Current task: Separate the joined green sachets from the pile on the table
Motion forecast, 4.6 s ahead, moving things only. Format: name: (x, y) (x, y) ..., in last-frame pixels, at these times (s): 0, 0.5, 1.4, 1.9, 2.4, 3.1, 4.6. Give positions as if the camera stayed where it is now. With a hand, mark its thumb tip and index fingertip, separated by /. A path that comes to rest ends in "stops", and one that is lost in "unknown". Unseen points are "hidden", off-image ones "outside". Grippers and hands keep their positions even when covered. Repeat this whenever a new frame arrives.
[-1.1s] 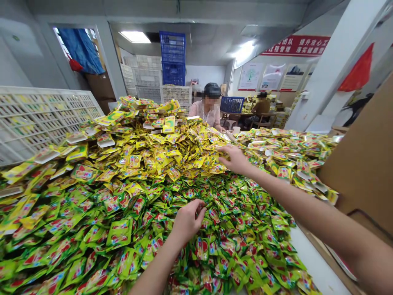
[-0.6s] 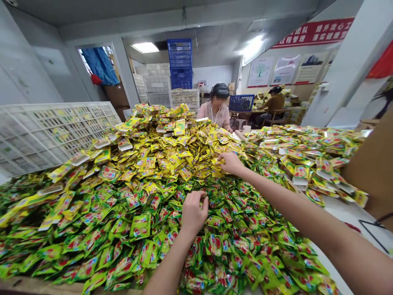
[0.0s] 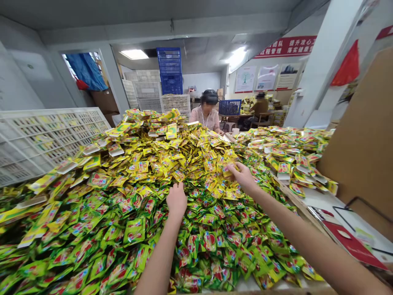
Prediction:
small yellow-green carton: hidden hidden hidden (71, 167) (132, 159) (240, 189) (211, 208)
yellow sachet: (230, 169) (215, 195) (227, 207) (225, 204) (227, 203) hidden (232, 207)
green sachet: hidden (207, 204) (218, 212) (216, 210) (218, 206) hidden (229, 208)
left hand: (181, 192)/(184, 187) (208, 204)/(206, 207) (139, 159)/(138, 155) (102, 165)/(91, 164) (122, 160)/(121, 155) (230, 190)/(241, 181) (210, 213)/(205, 199)
right hand: (225, 166)/(226, 170) (216, 195)/(211, 196) (217, 208)/(217, 215) (215, 204)/(219, 212) (217, 202)/(220, 207) (224, 197)/(226, 196) (226, 205)/(223, 197)

